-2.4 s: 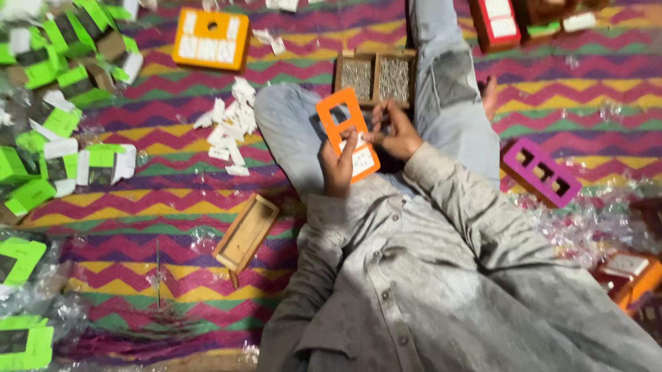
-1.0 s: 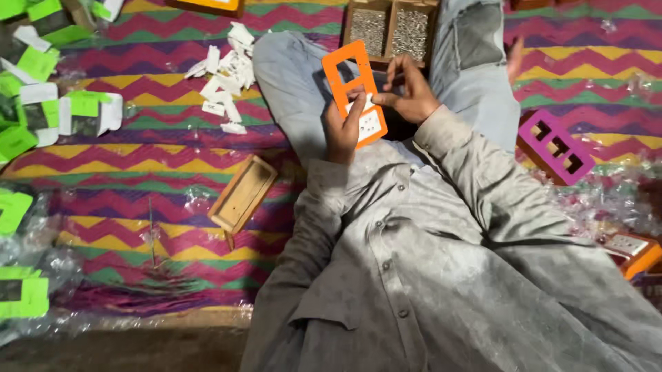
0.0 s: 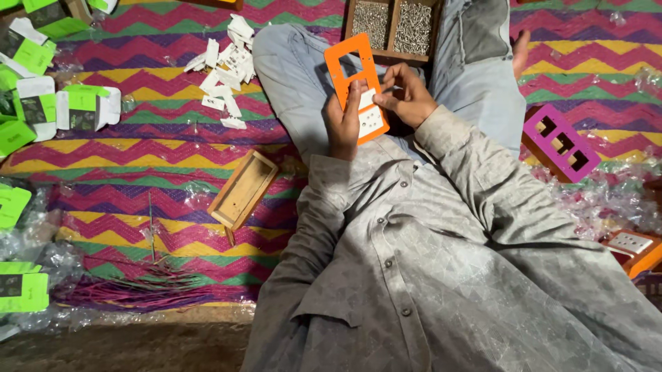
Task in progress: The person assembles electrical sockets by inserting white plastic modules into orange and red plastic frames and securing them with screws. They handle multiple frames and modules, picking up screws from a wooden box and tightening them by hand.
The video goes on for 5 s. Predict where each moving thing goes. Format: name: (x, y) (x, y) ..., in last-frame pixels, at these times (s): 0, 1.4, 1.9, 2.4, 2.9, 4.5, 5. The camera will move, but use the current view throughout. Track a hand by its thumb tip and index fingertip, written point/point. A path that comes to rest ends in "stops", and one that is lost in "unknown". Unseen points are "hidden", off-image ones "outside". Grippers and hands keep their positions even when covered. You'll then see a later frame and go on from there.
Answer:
left hand: (355, 85)/(363, 82) (348, 90)/(350, 80) (349, 91)/(351, 81) (348, 91)/(349, 81) (346, 92)/(348, 81) (352, 93)/(360, 85) (357, 92)/(367, 87)
right hand: (376, 98)/(385, 77) (365, 103)/(366, 92) (364, 101)/(371, 92) (363, 103)/(368, 92) (360, 101)/(363, 91) unknown

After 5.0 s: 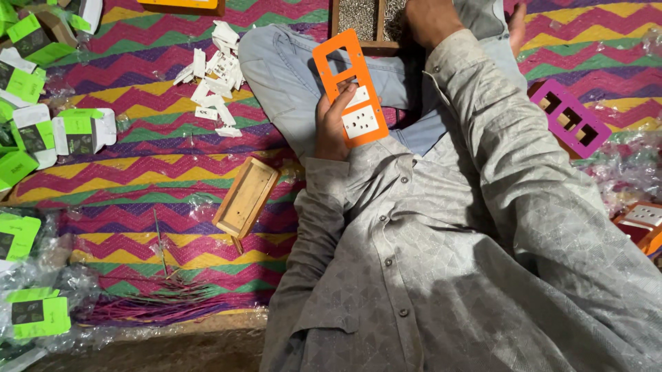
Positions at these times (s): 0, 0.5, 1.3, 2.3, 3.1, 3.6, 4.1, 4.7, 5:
left hand: (350, 86)/(360, 79) (349, 87)/(355, 78) (351, 86)/(356, 77) (351, 87)/(348, 81) stops
right hand: (411, 17)/(409, 10) (412, 15)/(412, 12) outside (373, 90)/(370, 88) (367, 92)/(370, 91) (366, 92)/(369, 93) (367, 93)/(369, 94) (365, 94)/(370, 96) (361, 93)/(370, 82)

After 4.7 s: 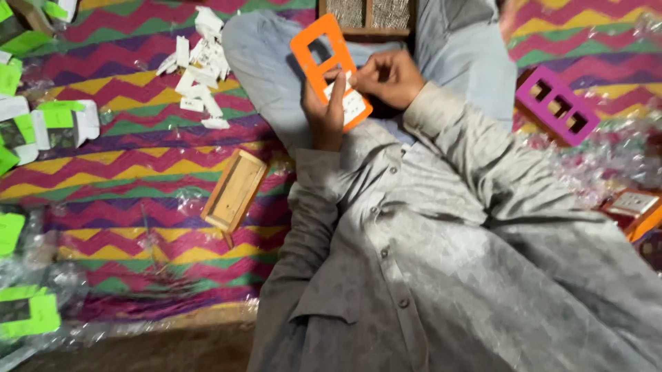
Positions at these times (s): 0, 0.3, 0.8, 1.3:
right hand: (355, 83)/(360, 85) (351, 82)/(359, 71) (358, 87)/(353, 75) (366, 60)/(368, 55)

